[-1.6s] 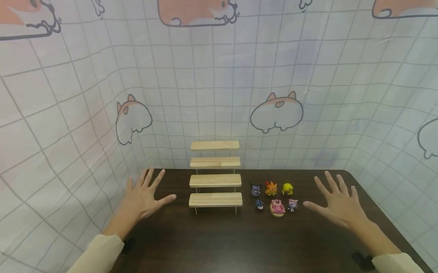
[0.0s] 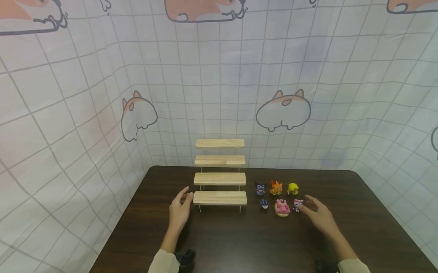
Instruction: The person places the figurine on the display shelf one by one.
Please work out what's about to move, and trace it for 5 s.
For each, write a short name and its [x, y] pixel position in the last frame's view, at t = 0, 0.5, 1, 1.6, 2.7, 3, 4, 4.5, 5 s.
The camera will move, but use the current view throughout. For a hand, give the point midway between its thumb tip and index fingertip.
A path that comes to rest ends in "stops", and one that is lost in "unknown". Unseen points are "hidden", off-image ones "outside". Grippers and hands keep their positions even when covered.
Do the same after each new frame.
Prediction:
small pink and purple figurine: [298, 205] [298, 205] [298, 205] [297, 203] [293, 196] [289, 193] [264, 184] [243, 179] [224, 176]
right hand: [298, 197] [295, 198] [295, 198] [293, 198] [290, 190] [286, 188] [262, 180] [241, 174] [222, 172]

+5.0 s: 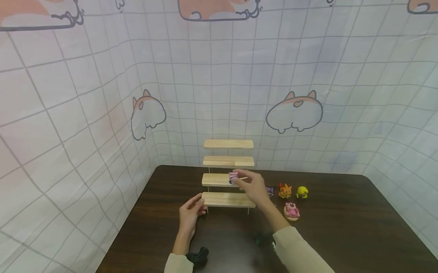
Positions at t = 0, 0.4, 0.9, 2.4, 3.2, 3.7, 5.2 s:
small pink and purple figurine: [233, 177] [223, 175] [217, 175] [211, 174] stops
right hand: [231, 173] [222, 171] [215, 170] [210, 169] [217, 172] [239, 184] [292, 190]

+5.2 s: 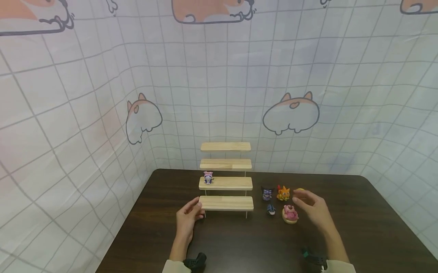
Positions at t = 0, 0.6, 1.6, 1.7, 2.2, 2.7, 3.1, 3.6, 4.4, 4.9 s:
pink bear figurine on a round base: [290, 214] [290, 214] [290, 213] [290, 214] [290, 212] [290, 209] [290, 205] [285, 202] [266, 199] [252, 199]
right hand: [290, 192] [287, 204] [286, 208] [286, 208] [285, 207] [285, 204] [285, 201] [282, 198] [263, 196] [250, 195]

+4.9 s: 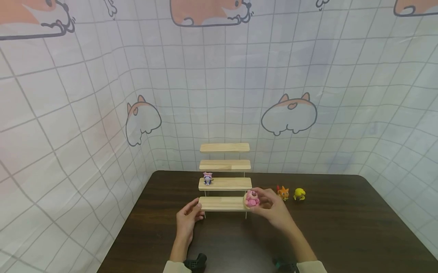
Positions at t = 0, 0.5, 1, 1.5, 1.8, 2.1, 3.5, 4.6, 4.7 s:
pink bear figurine on a round base: [251, 199] [240, 193] [233, 184] [229, 181] [227, 180] stops
right hand: [249, 195] [238, 190] [231, 181] [226, 178] [224, 178] [223, 178] [223, 176] [232, 181] [235, 183]

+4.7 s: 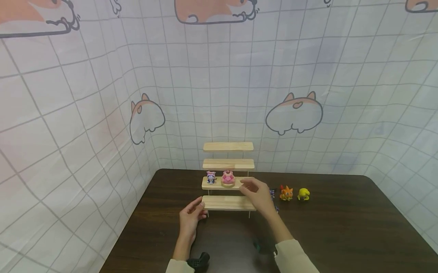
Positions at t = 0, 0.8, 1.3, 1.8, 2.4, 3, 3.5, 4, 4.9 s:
small dark blue figurine: [276, 208] [276, 208] [276, 208] [276, 208] [273, 208] [273, 208] [273, 206] [271, 202] [262, 192]
right hand: [239, 183] [271, 189] [274, 194] [271, 200] [270, 203] [269, 203] [268, 201] [268, 199] [259, 188]

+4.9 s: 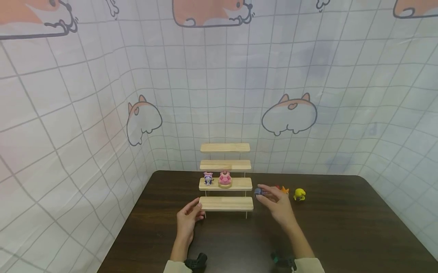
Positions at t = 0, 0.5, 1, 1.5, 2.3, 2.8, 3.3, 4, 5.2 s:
small dark blue figurine: [259, 192] [253, 186] [246, 180] stops
right hand: [256, 188] [251, 182] [243, 177] [240, 176] [239, 176] [239, 176] [239, 175] [246, 175] [305, 192]

